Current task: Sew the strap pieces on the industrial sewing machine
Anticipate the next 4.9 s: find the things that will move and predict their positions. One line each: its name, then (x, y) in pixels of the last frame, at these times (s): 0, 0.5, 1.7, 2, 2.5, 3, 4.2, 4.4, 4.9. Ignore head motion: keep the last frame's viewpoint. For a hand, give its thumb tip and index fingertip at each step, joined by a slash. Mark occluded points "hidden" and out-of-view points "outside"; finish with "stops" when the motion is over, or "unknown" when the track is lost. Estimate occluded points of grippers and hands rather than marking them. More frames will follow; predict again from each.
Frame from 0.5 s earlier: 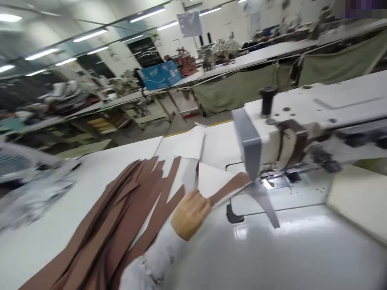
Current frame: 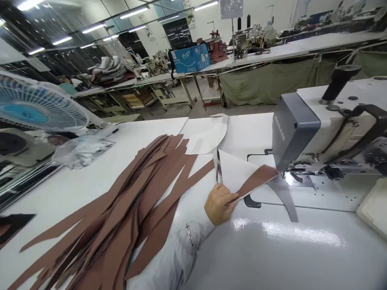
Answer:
brown and gray strap sewn to white panel: (241, 176) (240, 175) (231, 171) stops
blue thread snips: hidden hidden (249, 184) (249, 184) (246, 184) (245, 183) (242, 183) stops
left hand: (238, 200)/(240, 196) (239, 194)/(242, 189) (234, 193)/(242, 187) (234, 193)/(242, 187) (233, 192)/(241, 188) (233, 191)/(236, 189) stops

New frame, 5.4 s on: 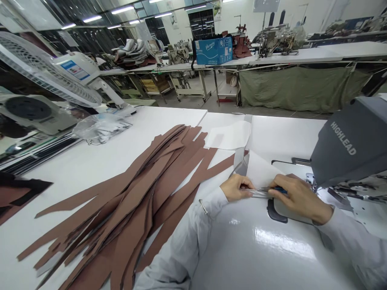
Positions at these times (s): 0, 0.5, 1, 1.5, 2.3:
blue thread snips: (272, 189) (270, 189) (267, 190) (267, 190) (260, 189)
right hand: (272, 189)/(272, 192) (270, 189)/(271, 191) (263, 190)/(266, 193) (265, 190)/(269, 194) (258, 189)/(261, 192)

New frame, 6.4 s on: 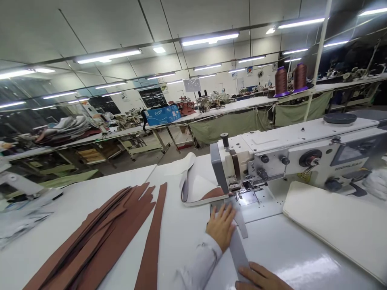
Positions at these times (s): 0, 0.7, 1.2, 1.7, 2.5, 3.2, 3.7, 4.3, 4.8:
brown strap piece with gray backing: (238, 250) (244, 242) (246, 255) (247, 258) (246, 258) (246, 261) (242, 248) (242, 247) (245, 261)
left hand: (233, 224)/(238, 210) (236, 211)/(237, 210) (228, 207)/(238, 201) (232, 204)/(233, 201) (235, 200)/(234, 197) (235, 199)/(232, 197) (235, 205)/(238, 200) (239, 210)/(237, 201) (240, 208)/(236, 199)

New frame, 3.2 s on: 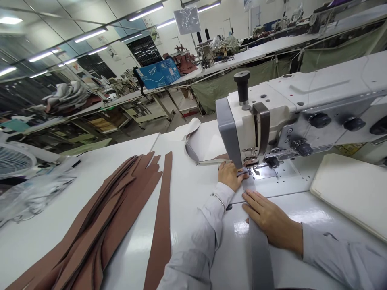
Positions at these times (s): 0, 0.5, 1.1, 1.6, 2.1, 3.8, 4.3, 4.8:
brown strap piece with gray backing: (259, 240) (256, 228) (255, 227) (258, 240) (259, 242) (248, 179) (262, 248) (263, 245)
left hand: (247, 174)/(243, 171) (247, 181)/(250, 176) (251, 186)/(249, 176) (252, 183)/(248, 174) (252, 181)/(248, 173) (250, 193)/(251, 184) (252, 199)/(251, 184) (254, 196)/(253, 181)
right hand: (249, 218)/(242, 207) (256, 241)/(243, 227) (260, 248)/(245, 236) (261, 236)/(246, 223) (262, 233)/(245, 221) (262, 245)/(259, 237) (263, 238)/(248, 226) (266, 231)/(251, 221)

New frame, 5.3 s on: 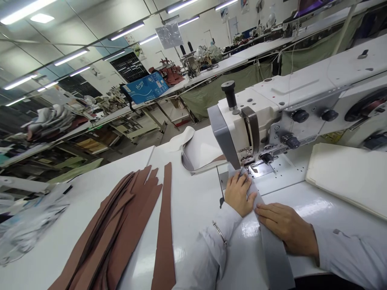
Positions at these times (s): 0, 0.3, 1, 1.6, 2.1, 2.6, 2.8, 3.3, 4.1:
brown strap piece with gray backing: (270, 240) (270, 239) (267, 237) (252, 243) (265, 263) (282, 286) (280, 276) outside outside
white fabric panel: hidden hidden hidden hidden outside (242, 229) (231, 224) (235, 238) (237, 242)
left hand: (255, 195)/(253, 179) (255, 192)/(252, 178) (250, 181)/(248, 171) (272, 190)/(273, 185) (350, 187)/(350, 186) (244, 266)/(238, 267) (253, 225)/(251, 204) (262, 233)/(267, 217) (262, 228)/(268, 216)
right hand: (271, 226)/(256, 218) (269, 224)/(255, 216) (266, 225)/(253, 216) (264, 246)/(255, 238) unknown

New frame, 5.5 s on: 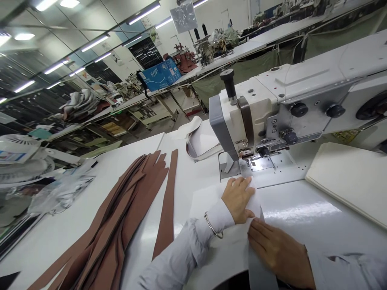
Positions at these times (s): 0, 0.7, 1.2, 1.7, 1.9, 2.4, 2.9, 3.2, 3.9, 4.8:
brown strap piece with gray backing: (259, 254) (249, 237) (252, 240) (250, 234) (248, 228) (246, 223) (246, 222) (248, 218) (247, 220) (248, 199)
white fabric panel: (221, 219) (219, 194) (220, 195) (218, 190) (219, 186) (219, 183) (219, 182) (219, 182) (218, 181) (219, 174)
left hand: (252, 217)/(254, 192) (245, 197)/(247, 175) (246, 202)/(249, 176) (242, 199)/(249, 176) (242, 194)/(249, 173) (243, 189)/(249, 172) (243, 186)/(248, 172) (244, 182)/(247, 175) (246, 176)/(247, 178) (242, 170)/(245, 167)
right hand: (256, 241)/(244, 234) (249, 220)/(241, 215) (249, 224)/(240, 215) (249, 223)/(241, 211) (247, 216)/(240, 204) (246, 215)/(239, 204) (246, 213)/(238, 202) (245, 216)/(238, 205) (242, 211)/(236, 199) (246, 217)/(238, 205)

